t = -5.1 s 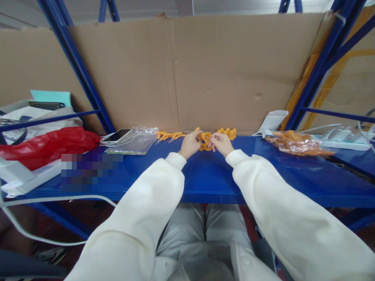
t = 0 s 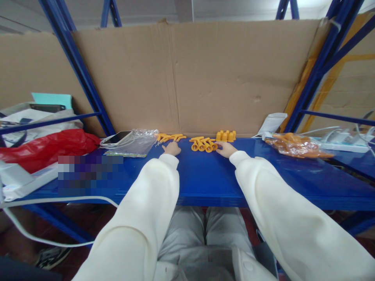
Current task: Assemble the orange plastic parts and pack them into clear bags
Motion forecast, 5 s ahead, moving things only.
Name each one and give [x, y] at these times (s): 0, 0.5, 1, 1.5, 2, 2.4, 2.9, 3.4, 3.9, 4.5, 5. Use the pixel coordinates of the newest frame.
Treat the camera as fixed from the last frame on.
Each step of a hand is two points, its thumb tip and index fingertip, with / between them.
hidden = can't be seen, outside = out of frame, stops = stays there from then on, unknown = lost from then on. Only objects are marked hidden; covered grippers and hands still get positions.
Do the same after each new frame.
orange T-handle with metal screw: [178, 137] [178, 137] [178, 137] [179, 137] [180, 136] [184, 134] [197, 137] [206, 136] [202, 140] [194, 139] [188, 136]
left hand: [176, 150]/[179, 145] [181, 149]/[184, 146] [183, 147]/[184, 143] [175, 143]/[176, 139] [178, 139]/[177, 141] [182, 140]/[187, 139] [199, 139]/[204, 138] [212, 141]/[215, 144] [201, 147]/[205, 138] [193, 142]/[195, 137] [188, 139]/[188, 138]
right hand: [217, 150]/[210, 145] [216, 150]/[210, 145] [216, 150]/[210, 146] [216, 150]/[209, 145] [216, 150]/[209, 145] [215, 149]/[209, 144] [208, 146]/[202, 134] [208, 143]/[203, 141] [207, 137]/[205, 137] [209, 136]/[208, 137] [229, 139]/[226, 136]

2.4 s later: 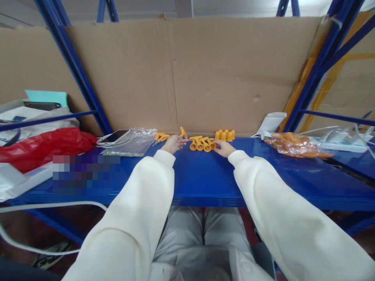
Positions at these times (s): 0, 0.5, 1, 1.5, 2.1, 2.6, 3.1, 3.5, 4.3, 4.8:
orange T-handle with metal screw: [182, 133] [195, 136] [205, 135] [201, 139] [192, 138] [186, 135] [185, 141] [185, 141] [187, 137] [190, 140]
orange plastic corkscrew body: [226, 136] [226, 136] [226, 136] [226, 136] [226, 136] [226, 136] [226, 136] [222, 137] [223, 133] [213, 141]
left hand: [180, 139]/[185, 138] [198, 138]/[203, 137] [211, 140]/[214, 143] [199, 146]/[203, 138] [191, 141]/[194, 136] [187, 138]/[187, 137] [185, 147]/[184, 148] [188, 147]/[185, 145] [186, 141]/[186, 140] [191, 142]/[191, 136]
right hand: [214, 149]/[208, 143] [207, 146]/[200, 133] [206, 142]/[201, 140] [206, 136]/[203, 136] [207, 135]/[206, 136] [228, 138]/[225, 135] [227, 146]/[227, 139] [220, 141]/[218, 137] [219, 134]/[218, 133] [215, 144]/[209, 138]

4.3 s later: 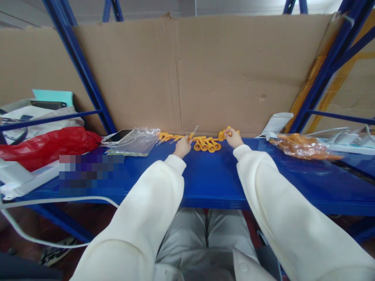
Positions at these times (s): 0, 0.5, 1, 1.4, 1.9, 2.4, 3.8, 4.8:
orange T-handle with metal screw: [191, 137] [194, 140] [195, 139] [198, 139] [196, 141] [196, 141] [197, 140] [202, 141]
orange plastic corkscrew body: [228, 133] [219, 141] [219, 141] [216, 140] [215, 140] [214, 141] [215, 141] [219, 140]
left hand: [190, 141]/[190, 140] [195, 142]/[195, 136] [196, 140]/[196, 135] [200, 142]/[200, 137] [198, 144]/[198, 139] [199, 144]/[198, 139] [198, 144]/[199, 138] [206, 145]/[205, 139]
right hand: [224, 134]/[223, 134] [220, 145]/[214, 138] [222, 143]/[216, 139] [216, 143]/[210, 137] [214, 142]/[212, 134] [213, 138]/[215, 138] [212, 134]/[216, 139] [224, 129]/[221, 137]

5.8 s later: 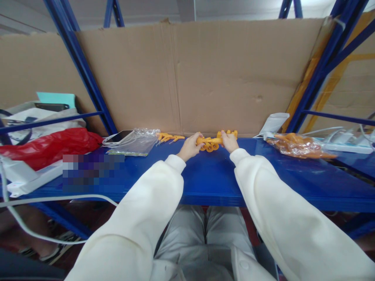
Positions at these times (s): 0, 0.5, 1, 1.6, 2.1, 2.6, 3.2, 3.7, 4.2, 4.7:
right hand: [220, 129]/[218, 142] [218, 128]/[220, 140] [219, 131]/[219, 140] [220, 132]/[217, 141] [219, 134]/[216, 137] [216, 131]/[217, 141] [220, 133]/[217, 140] [221, 133]/[216, 140] [214, 134]/[216, 144] [211, 144]/[210, 141]

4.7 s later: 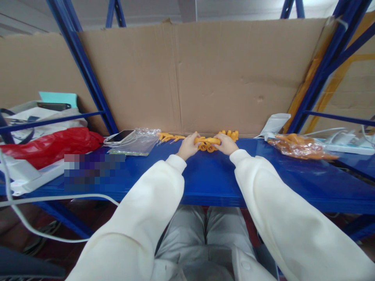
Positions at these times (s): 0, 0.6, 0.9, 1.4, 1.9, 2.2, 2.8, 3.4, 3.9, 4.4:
left hand: [198, 143]/[200, 139] [195, 143]/[197, 139] [194, 143]/[197, 140] [194, 142]/[197, 139] [193, 139]/[196, 128] [195, 144]/[199, 138] [198, 147]/[204, 146] [199, 148]/[206, 147] [197, 149]/[203, 146] [195, 152]/[201, 142]

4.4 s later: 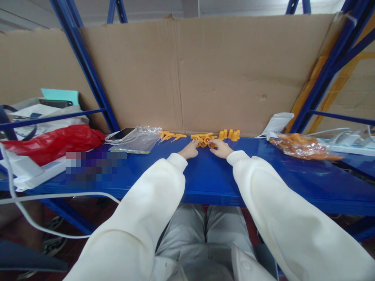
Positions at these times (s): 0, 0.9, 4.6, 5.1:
clear plastic bag: [137, 140] [137, 140] [177, 143] [175, 148]
left hand: [196, 151]/[201, 141] [199, 151]/[202, 140] [173, 146]/[176, 149] [167, 149]/[169, 152]

